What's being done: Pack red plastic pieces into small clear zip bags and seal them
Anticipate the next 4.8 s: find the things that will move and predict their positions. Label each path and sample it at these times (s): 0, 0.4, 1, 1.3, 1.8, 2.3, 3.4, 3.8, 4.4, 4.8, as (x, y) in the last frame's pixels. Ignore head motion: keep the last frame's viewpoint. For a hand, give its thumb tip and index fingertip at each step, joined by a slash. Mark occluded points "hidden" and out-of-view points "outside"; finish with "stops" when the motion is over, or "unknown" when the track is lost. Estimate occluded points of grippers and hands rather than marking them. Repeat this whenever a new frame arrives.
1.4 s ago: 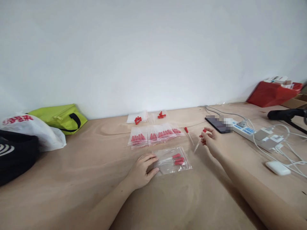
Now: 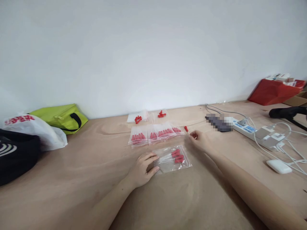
clear dropper with red bulb: (189, 134) (192, 130) (193, 145) (192, 146) (187, 148) (180, 152) hidden hidden hidden hidden
clear zip bag of red droppers: (172, 159) (172, 160) (172, 159) (172, 159) (172, 159) (171, 158) (169, 161) (159, 161) (159, 162) (161, 159)
left hand: (157, 167)/(160, 159) (157, 168)/(159, 159) (158, 167)/(160, 159) (158, 168)/(160, 159) (158, 167)/(159, 159) (157, 167)/(159, 159) (153, 163)/(156, 155) (149, 166)/(150, 152) (155, 170)/(155, 156) (151, 161)/(159, 155)
right hand: (187, 137)/(189, 137) (186, 132)/(188, 125) (193, 142)/(198, 136) (192, 143)/(197, 138) (193, 144)/(193, 143) (182, 154)/(185, 153) (175, 148)/(181, 150) (166, 147)/(170, 149) (169, 166)/(169, 160) (174, 164)/(169, 163)

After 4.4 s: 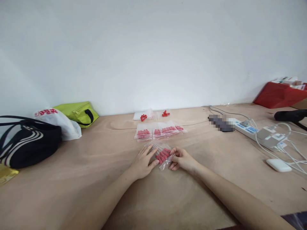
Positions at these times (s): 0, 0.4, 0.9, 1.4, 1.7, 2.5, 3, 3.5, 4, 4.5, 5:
clear zip bag of red droppers: (162, 155) (164, 152) (161, 150) (162, 150) (161, 149) (162, 149) (161, 148) (160, 149) (160, 148) (158, 150) (120, 146)
left hand: (157, 161)/(158, 149) (154, 154)/(161, 148) (153, 164)/(157, 162) (151, 162)/(157, 160) (151, 160)/(156, 158) (151, 159)/(155, 158) (152, 160)/(156, 158) (151, 158)/(155, 157) (150, 158)/(154, 159) (166, 163)/(167, 152) (121, 157)/(128, 150)
right hand: (171, 159)/(171, 154) (176, 157)/(171, 156) (173, 157)/(170, 157) (175, 158)/(172, 156) (175, 157)/(172, 156) (170, 157)/(170, 156) (159, 159)/(157, 157) (160, 158)/(160, 157) (174, 152)/(173, 154) (172, 157)/(175, 156) (180, 134)/(175, 130)

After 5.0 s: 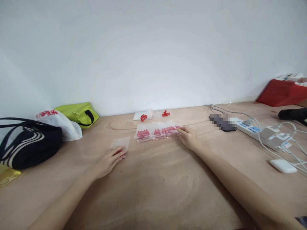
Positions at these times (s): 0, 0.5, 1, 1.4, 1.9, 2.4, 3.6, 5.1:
clear zip bag of red droppers: (168, 129) (166, 131) (163, 142) (163, 143) (163, 140) (163, 139) (163, 138) (123, 139)
left hand: (121, 158)/(128, 151) (145, 148)/(148, 142) (159, 155)/(162, 155) (157, 155)/(159, 156) (154, 152)/(159, 151) (156, 150)/(159, 149) (155, 150)/(159, 149) (120, 139)/(115, 135)
right hand: (181, 135)/(176, 130) (176, 139)/(171, 139) (174, 153)/(170, 153) (174, 154)/(170, 153) (176, 150)/(171, 149) (173, 147)/(169, 146) (174, 145)/(171, 145) (175, 136)/(171, 133)

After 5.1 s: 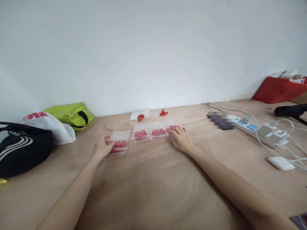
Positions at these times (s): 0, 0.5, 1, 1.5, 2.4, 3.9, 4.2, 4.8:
clear zip bag of red droppers: (173, 128) (173, 128) (180, 137) (165, 151) (163, 145) (160, 147) (150, 154) (120, 138)
left hand: (116, 141)/(111, 137) (149, 148)/(151, 146) (163, 144)/(163, 137) (157, 166)/(161, 158) (155, 156)/(158, 157) (148, 144)/(149, 142) (147, 156)/(144, 148) (114, 139)/(114, 136)
right hand: (173, 136)/(169, 132) (179, 130)/(180, 133) (184, 147)/(183, 149) (169, 161)/(169, 163) (171, 154)/(172, 155) (172, 155)/(171, 158) (171, 163)/(172, 161) (173, 133)/(170, 129)

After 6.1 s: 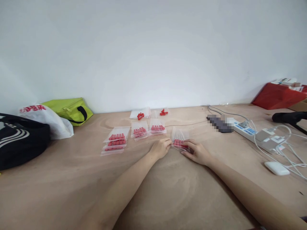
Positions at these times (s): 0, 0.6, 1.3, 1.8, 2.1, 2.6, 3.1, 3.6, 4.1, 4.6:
clear zip bag of red droppers: (180, 139) (179, 139) (178, 137) (179, 137) (178, 137) (180, 137) (179, 138) (178, 133) (185, 128) (190, 126)
clear zip bag of red droppers: (157, 127) (157, 127) (157, 127) (157, 127) (157, 127) (157, 127) (157, 127) (158, 126) (166, 128) (173, 131)
left hand: (170, 145)/(173, 147) (171, 143)/(174, 145) (180, 146)/(180, 146) (181, 147)/(179, 148) (175, 145)/(173, 146) (168, 140)/(169, 140) (164, 138)/(165, 137) (154, 133)/(156, 130) (164, 131)/(166, 131) (169, 140)/(171, 137)
right hand: (183, 153)/(181, 146) (187, 154)/(184, 150) (185, 148)/(185, 149) (184, 148)/(183, 149) (186, 148)/(183, 148) (186, 147)/(183, 149) (190, 147)/(186, 148) (184, 141)/(180, 136) (185, 140)/(183, 131) (183, 138)/(181, 138)

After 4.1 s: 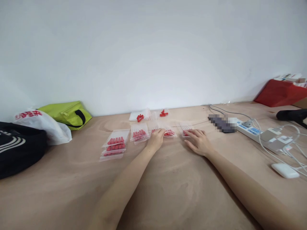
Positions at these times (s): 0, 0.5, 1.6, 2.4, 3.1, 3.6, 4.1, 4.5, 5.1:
clear zip bag of red droppers: (166, 130) (174, 133) (173, 135) (173, 135) (172, 136) (179, 130) (182, 129) stops
clear zip bag of red droppers: (154, 128) (154, 128) (154, 128) (154, 128) (154, 128) (157, 130) (162, 137) stops
left hand: (164, 133)/(167, 133) (170, 143)/(172, 139) (177, 143)/(177, 143) (167, 141)/(167, 143) (164, 143)/(163, 145) (157, 137)/(159, 132) (161, 145)/(163, 141) (154, 148)/(157, 145) (153, 144)/(155, 145)
right hand: (186, 142)/(185, 133) (184, 140)/(183, 140) (181, 143)/(181, 145) (182, 143)/(179, 145) (180, 142)/(177, 139) (186, 133)/(180, 131) (180, 145)/(180, 140) (173, 144)/(171, 144) (173, 144)/(172, 144)

